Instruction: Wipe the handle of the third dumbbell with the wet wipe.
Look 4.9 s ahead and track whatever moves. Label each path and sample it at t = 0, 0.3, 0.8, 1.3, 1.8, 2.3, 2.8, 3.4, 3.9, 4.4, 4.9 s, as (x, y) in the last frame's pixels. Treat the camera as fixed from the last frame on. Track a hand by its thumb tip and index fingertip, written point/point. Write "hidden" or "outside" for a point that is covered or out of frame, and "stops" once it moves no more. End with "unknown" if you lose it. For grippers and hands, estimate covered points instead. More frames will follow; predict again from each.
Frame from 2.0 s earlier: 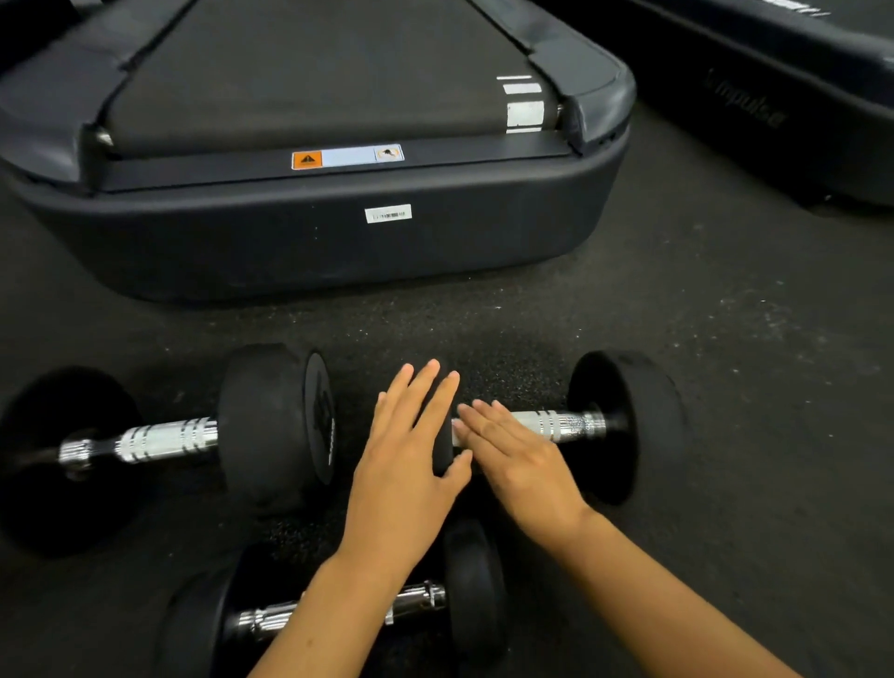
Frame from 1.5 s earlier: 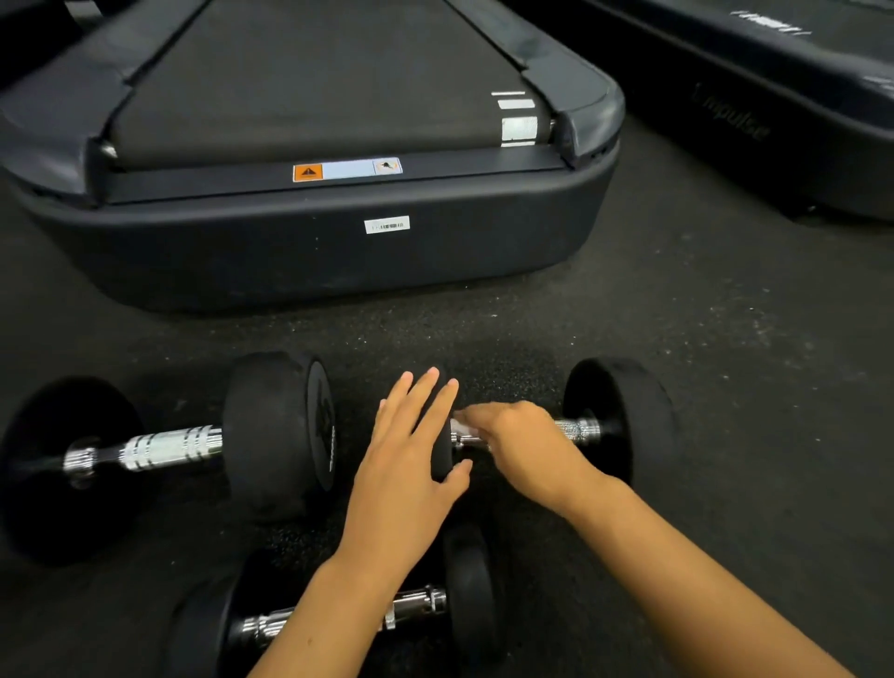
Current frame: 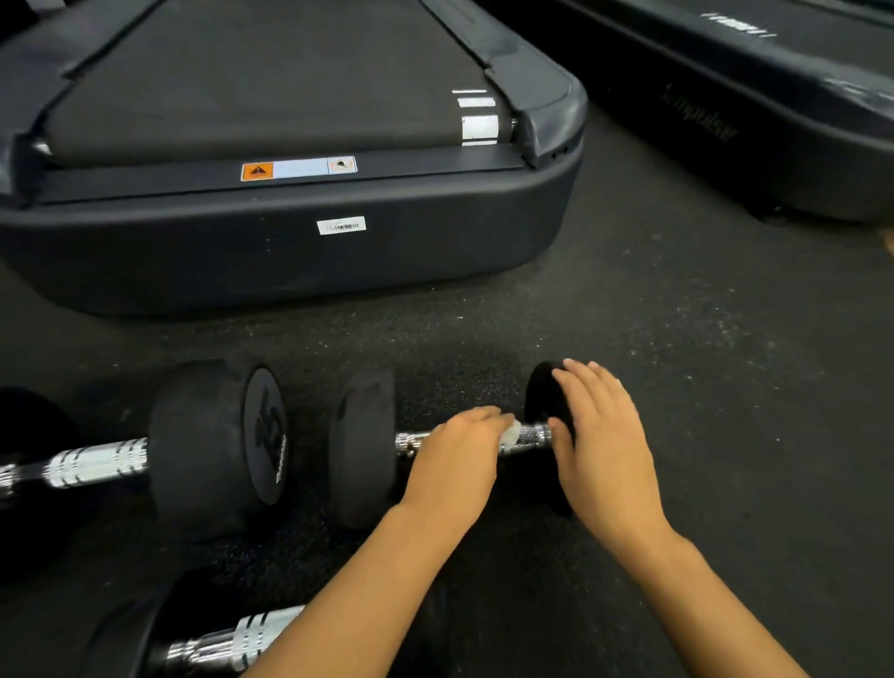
white wet wipe: (510, 435) (533, 422) (541, 428) (533, 438) (543, 425) (537, 420) (547, 434) (546, 428) (548, 427) (542, 422) (536, 418)
left hand: (495, 431)/(518, 398) (530, 412)/(530, 425) (544, 419)/(543, 417) (517, 471)/(525, 447) (539, 420)/(542, 423) (538, 405)/(524, 431) (521, 456)/(532, 439) (544, 417)/(540, 427) (538, 449)/(536, 448) (526, 475)/(537, 448) (525, 408)/(526, 410)

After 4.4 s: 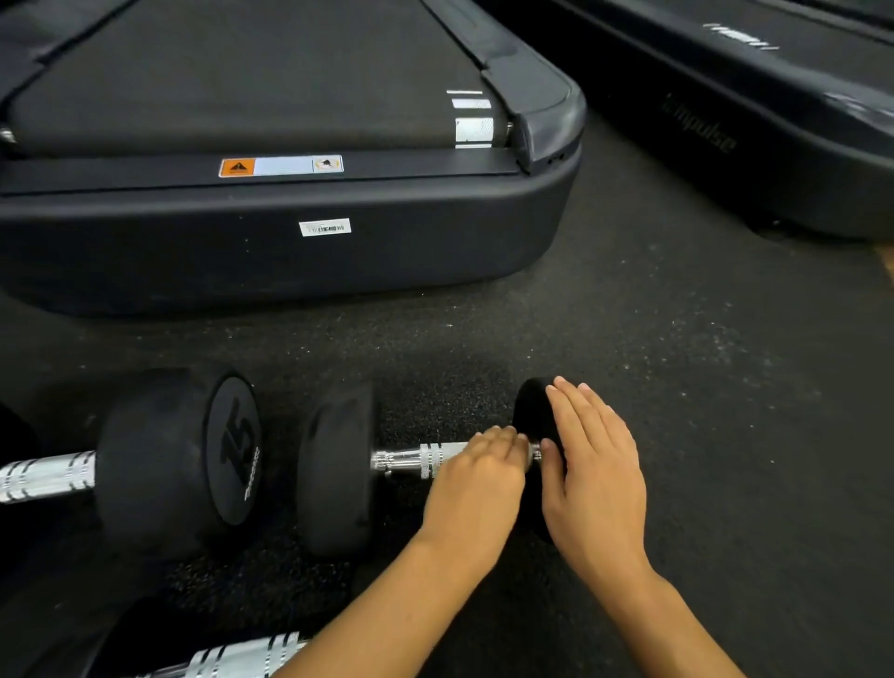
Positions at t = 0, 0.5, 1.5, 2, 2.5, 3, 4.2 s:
white wet wipe: (528, 442) (522, 437) (509, 456) (517, 458) (446, 447) (383, 464) (402, 448)
left hand: (510, 498)/(523, 469) (511, 426)/(512, 428) (500, 487)/(506, 451) (499, 471)/(513, 439) (430, 499)/(419, 392) (393, 497)/(386, 402) (394, 491)/(388, 404)
right hand: (552, 438)/(555, 385) (554, 435)/(554, 384) (552, 438)/(556, 384) (554, 434)/(553, 385) (464, 432)/(443, 402) (394, 481)/(382, 463) (418, 455)/(410, 455)

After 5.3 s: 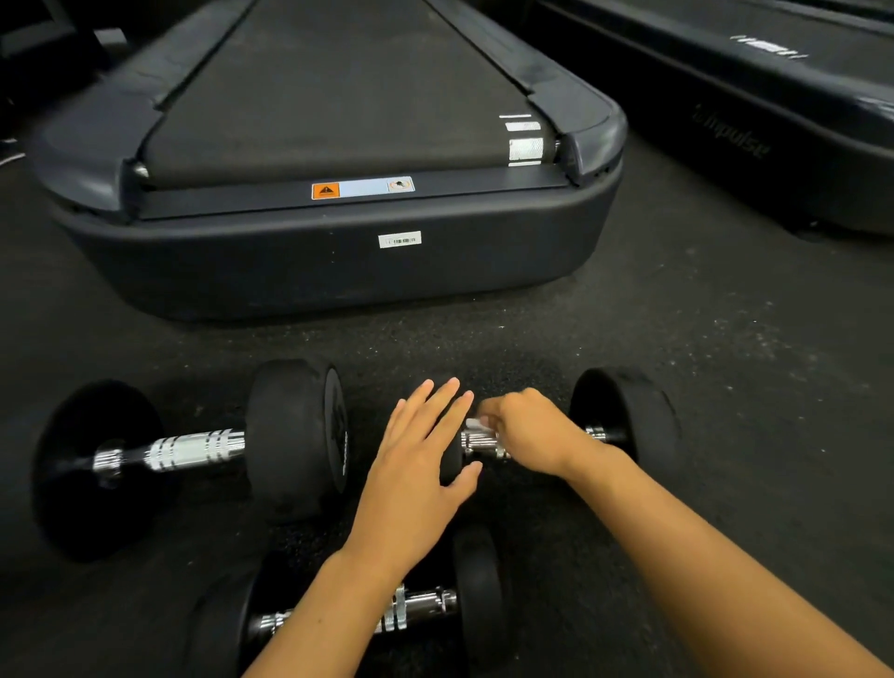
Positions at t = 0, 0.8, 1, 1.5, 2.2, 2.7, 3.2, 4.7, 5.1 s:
white wet wipe: (478, 426) (473, 454) (481, 462) (468, 444) (493, 426) (489, 441) (498, 449) (550, 439) (551, 437)
left hand: (482, 462)/(476, 385) (479, 461)/(473, 386) (482, 465)/(474, 388) (478, 465)/(472, 391) (478, 463)/(473, 389) (478, 465)/(472, 390) (479, 467)/(473, 391) (546, 448)/(548, 446) (545, 456)/(548, 451)
right hand: (490, 424)/(484, 433) (498, 459)/(474, 430) (505, 464)/(481, 436) (496, 458)/(472, 428) (513, 421)/(496, 424) (503, 439)/(486, 425) (538, 459)/(496, 426) (608, 418)/(627, 374) (608, 419)/(625, 375)

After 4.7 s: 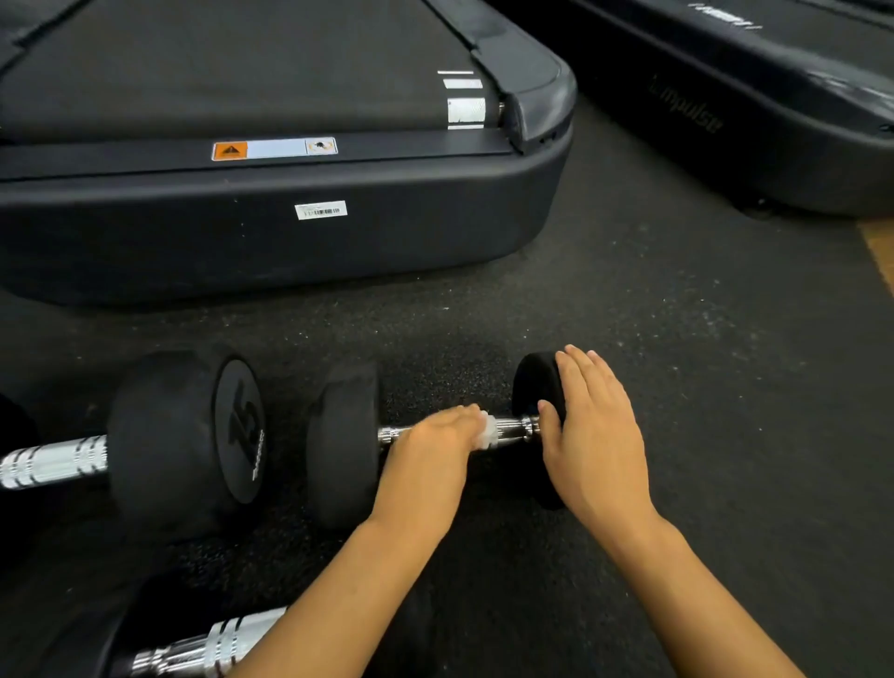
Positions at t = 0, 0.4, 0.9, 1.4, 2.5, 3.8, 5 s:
white wet wipe: (485, 431) (486, 429) (479, 418) (484, 420) (476, 423) (512, 412) (530, 413)
left hand: (480, 441)/(483, 438) (479, 450)/(483, 444) (463, 427)/(486, 423) (469, 414)/(477, 417) (465, 413)/(472, 416) (509, 406)/(513, 416) (525, 396)/(527, 404)

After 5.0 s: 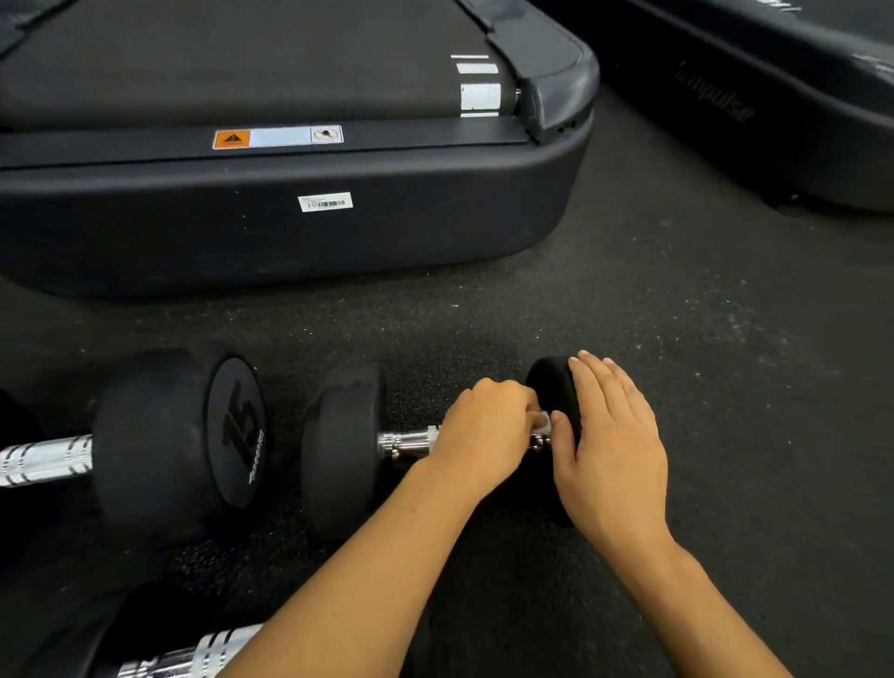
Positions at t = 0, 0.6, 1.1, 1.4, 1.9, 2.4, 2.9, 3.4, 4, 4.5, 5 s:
white wet wipe: (541, 422) (534, 445) (541, 429) (542, 427) (538, 443) (534, 428) (488, 451) (489, 430) (412, 448) (413, 462) (449, 440)
left hand: (536, 403)/(537, 412) (522, 463)/(530, 440) (542, 419)/(538, 433) (541, 415)/(531, 429) (544, 448)/(535, 444) (538, 417)/(535, 415) (494, 453)/(511, 360) (404, 479)/(380, 370) stops
right hand: (559, 418)/(579, 365) (559, 414)/(579, 364) (562, 413)/(578, 365) (562, 412)/(577, 363) (562, 413)/(578, 363) (562, 414)/(579, 365) (504, 458)/(490, 429) (497, 458)/(501, 427) (454, 462)/(412, 429) (435, 475)/(409, 446) (497, 487)/(459, 432)

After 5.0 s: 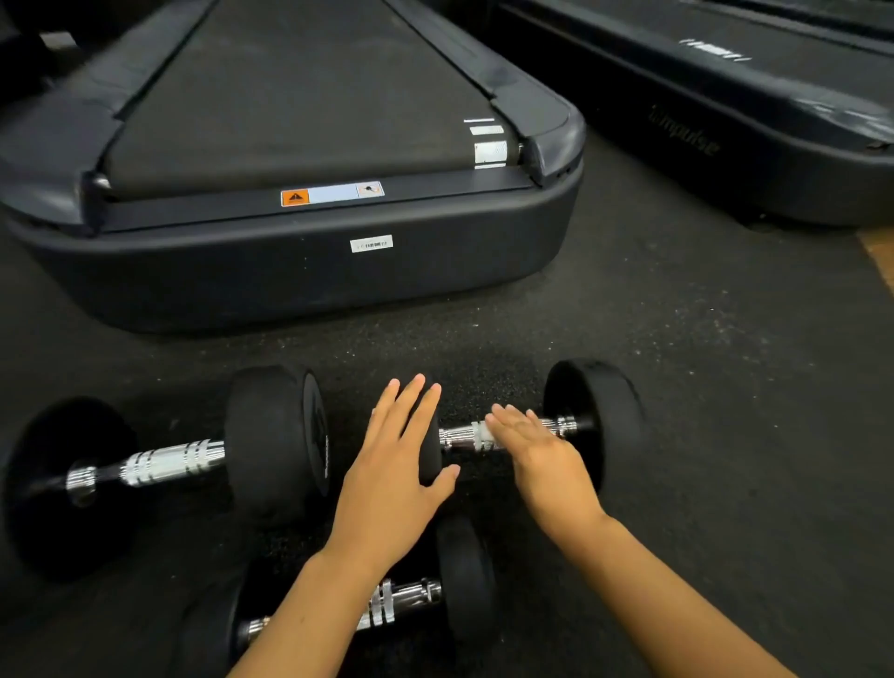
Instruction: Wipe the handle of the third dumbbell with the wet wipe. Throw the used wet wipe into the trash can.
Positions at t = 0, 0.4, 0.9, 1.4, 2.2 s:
white wet wipe: (487, 433) (529, 425) (452, 447) (450, 432) outside
right hand: (531, 470)/(496, 425) (547, 473)/(537, 437) (477, 458)/(451, 435) (470, 441)/(449, 403) unknown

